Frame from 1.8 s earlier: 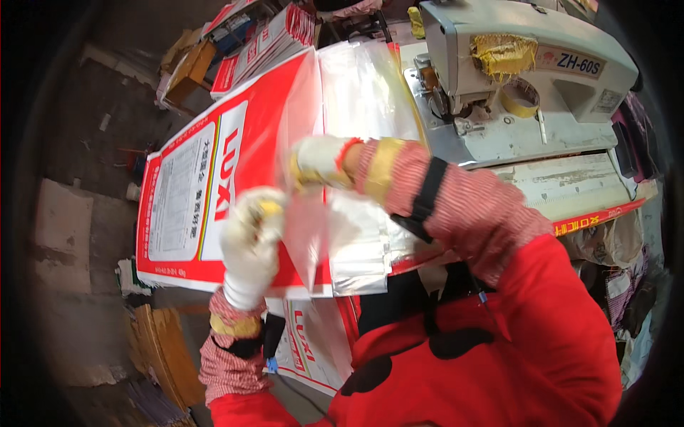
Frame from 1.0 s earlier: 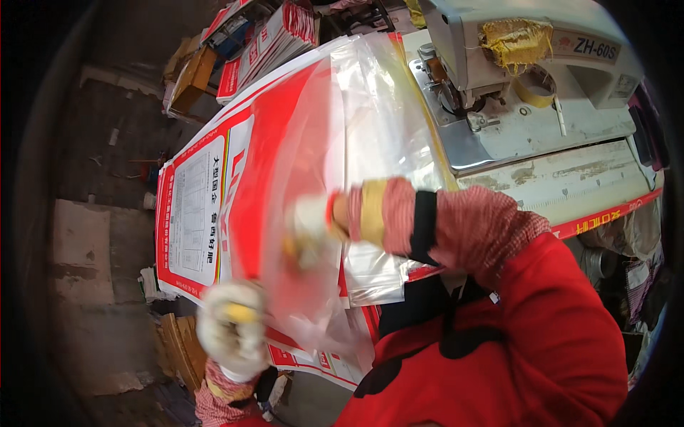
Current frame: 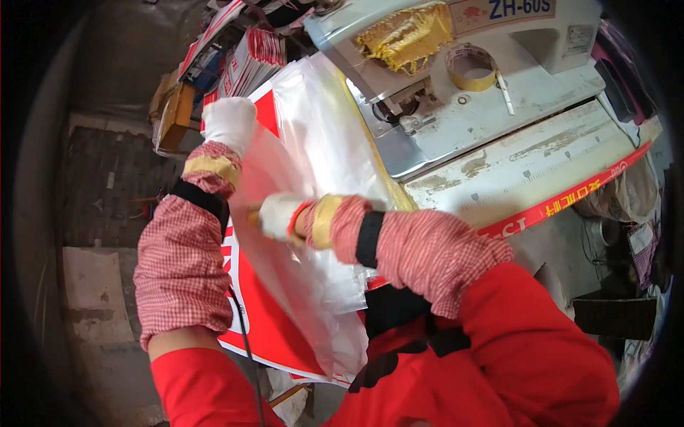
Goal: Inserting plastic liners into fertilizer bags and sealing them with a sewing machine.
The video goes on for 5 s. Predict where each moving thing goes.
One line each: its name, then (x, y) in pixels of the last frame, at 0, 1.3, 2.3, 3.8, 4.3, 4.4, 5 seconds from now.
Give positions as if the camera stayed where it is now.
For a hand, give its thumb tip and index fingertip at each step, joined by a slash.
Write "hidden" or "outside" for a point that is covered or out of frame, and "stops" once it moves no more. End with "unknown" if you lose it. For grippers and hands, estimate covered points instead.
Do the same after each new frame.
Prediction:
red and white LUXI fertilizer bag with plastic liner: (251, 267) (325, 311) (361, 263) (367, 230) (324, 172) (310, 233) (329, 193)
left hand: (239, 108)/(236, 103) (248, 61)/(243, 54) (332, 89)/(330, 83) (435, 372)/(436, 367) (366, 320)/(355, 305) (363, 359)/(359, 345) (390, 368)/(390, 356)
right hand: (264, 228)/(252, 221) (350, 251)/(334, 235) (463, 247)/(471, 252) (430, 208)/(436, 197) (404, 134)/(403, 124) (393, 125)/(392, 117) (402, 137)/(406, 145)

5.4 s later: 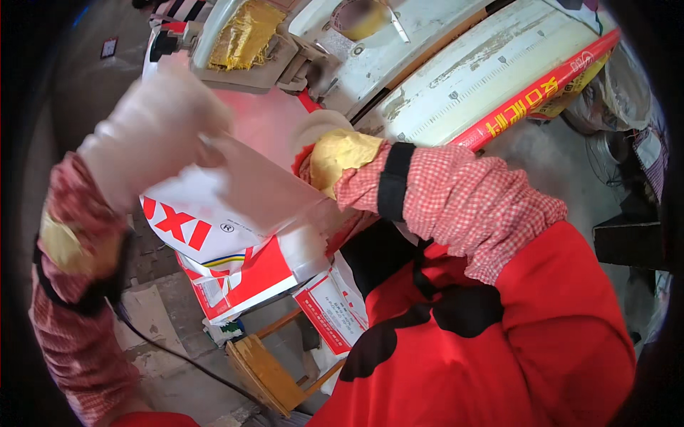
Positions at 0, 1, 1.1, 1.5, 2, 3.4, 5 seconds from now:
red and white LUXI fertilizer bag with plastic liner: (219, 203) (180, 171) (175, 192) (245, 233) (312, 320) (333, 344) (333, 344)
red and white LUXI fertilizer bag with plastic liner: (246, 283) (246, 283) (246, 283) (246, 283) (246, 283) (208, 255) (197, 240)
left hand: (239, 182)/(238, 169) (180, 255)/(180, 248) (148, 290)/(134, 284) (249, 331)/(258, 321) (372, 363)/(373, 357) (285, 226)/(271, 214) (208, 231)/(209, 234)
right hand: (341, 125)/(314, 131) (273, 142)/(275, 132) (250, 200)/(260, 190) (301, 331)/(304, 332) (312, 266)/(310, 260) (289, 228)/(290, 232) (252, 173)/(252, 162)

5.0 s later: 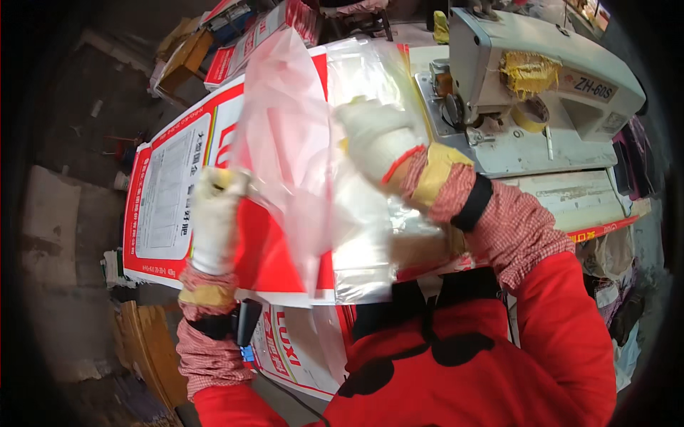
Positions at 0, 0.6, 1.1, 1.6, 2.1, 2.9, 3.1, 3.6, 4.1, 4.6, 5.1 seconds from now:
red and white LUXI fertilizer bag with plastic liner: (235, 176) (244, 179) (308, 217) (309, 255) (330, 232) (315, 201) (350, 227) (366, 261) (356, 289) (466, 268) (441, 271)
left hand: (247, 174)/(243, 178) (208, 269)/(195, 269) (294, 358)/(294, 358) (370, 101)/(387, 85) (357, 93)/(355, 92) outside outside outside outside (423, 88)/(427, 92) (415, 116)/(413, 112)
right hand: (341, 147)/(345, 136) (314, 108)/(322, 80) (291, 194)/(286, 183) (294, 168)/(293, 139) (312, 171)/(303, 160) (300, 299)/(290, 276) (362, 244)/(358, 221) (447, 223)/(443, 185) (401, 229)/(386, 210) (512, 299)/(509, 292) (508, 319)/(510, 310)

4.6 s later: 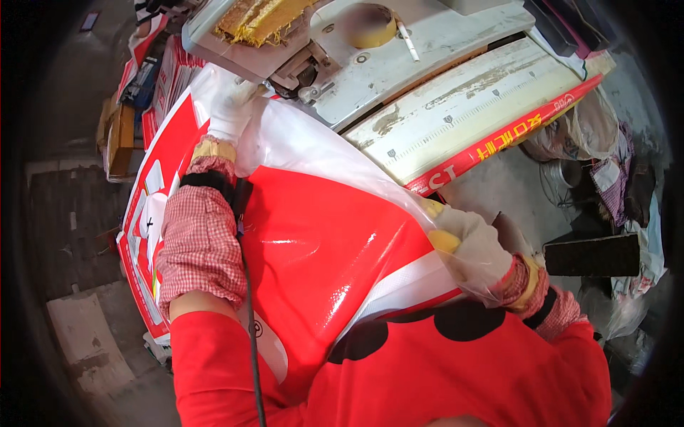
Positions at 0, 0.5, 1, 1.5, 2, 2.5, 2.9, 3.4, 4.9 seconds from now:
red and white LUXI fertilizer bag with plastic liner: (305, 251) (303, 255) (235, 200) (227, 96) (217, 187) (235, 198) (247, 226) (216, 157) (203, 164)
left hand: (257, 79)/(261, 79) (267, 105)/(269, 101) (183, 32)/(189, 28) (348, 206)/(395, 156) (220, 362)/(194, 347) (375, 363)/(359, 352) (378, 370)/(371, 362) (344, 310)/(328, 294) (359, 299)/(362, 275)
right hand: (435, 244)/(429, 238) (457, 261)/(453, 251) (285, 136)/(294, 124) (323, 108)/(329, 99) (299, 137)/(304, 141) (338, 174)/(336, 158) (322, 172)/(328, 153) (335, 131)/(343, 125) (298, 117)/(280, 130)

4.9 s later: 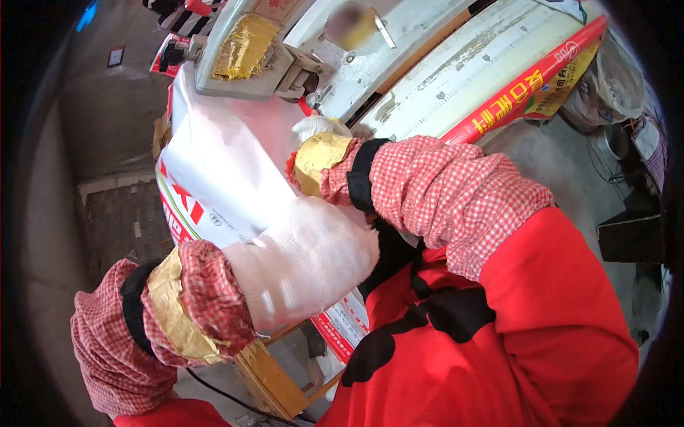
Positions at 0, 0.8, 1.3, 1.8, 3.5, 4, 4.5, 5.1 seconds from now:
red and white LUXI fertilizer bag with plastic liner: (230, 171) (218, 167) (197, 155) (193, 229) (274, 325) (347, 330) (344, 329) (318, 329)
left hand: (342, 266)/(345, 246) (345, 226)/(339, 225) (264, 139)/(264, 141) (168, 322)/(145, 331) (357, 369)/(359, 361) (409, 370)/(416, 366) (403, 364)/(409, 364) (277, 297)/(265, 294)
right hand: (315, 120)/(299, 134) (322, 150)/(326, 147) (291, 156)/(276, 121) (238, 313)/(263, 306) (267, 243)/(269, 254) (345, 245)/(349, 249) (340, 254)/(344, 257) (337, 290)/(345, 293)

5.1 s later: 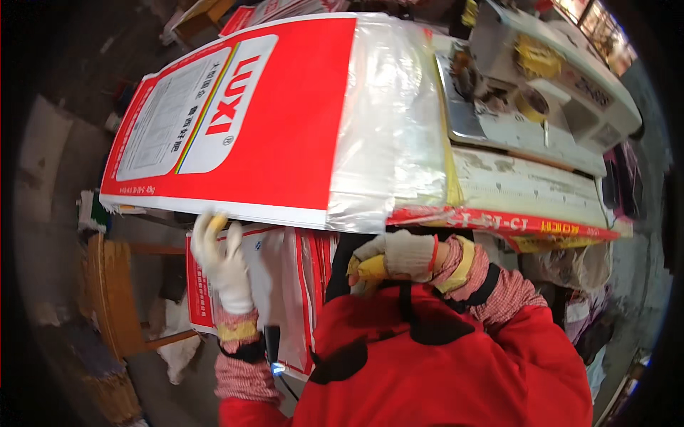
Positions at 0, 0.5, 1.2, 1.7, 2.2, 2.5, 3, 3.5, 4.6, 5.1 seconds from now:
red and white LUXI fertilizer bag with plastic liner: (251, 112) (244, 111) (237, 107) (219, 129) (240, 135) (227, 178) (229, 183) (280, 147) (303, 208) (338, 219)
left hand: (238, 230)/(222, 215) (325, 143)/(321, 141) (260, 104)/(258, 110) (218, 204)/(207, 199) (287, 276)/(292, 271) (360, 37)/(368, 31) (358, 4)/outside outside (399, 43)/(391, 39) (425, 72)/(425, 67)
right hand: (358, 274)/(354, 281) (394, 117)/(381, 123) (353, 136)/(352, 122) (274, 124)/(266, 119) (342, 39)/(334, 39) (296, 73)/(300, 71) (294, 128)/(291, 122) (436, 191)/(420, 181) (446, 228)/(439, 223) (485, 254)/(486, 251)

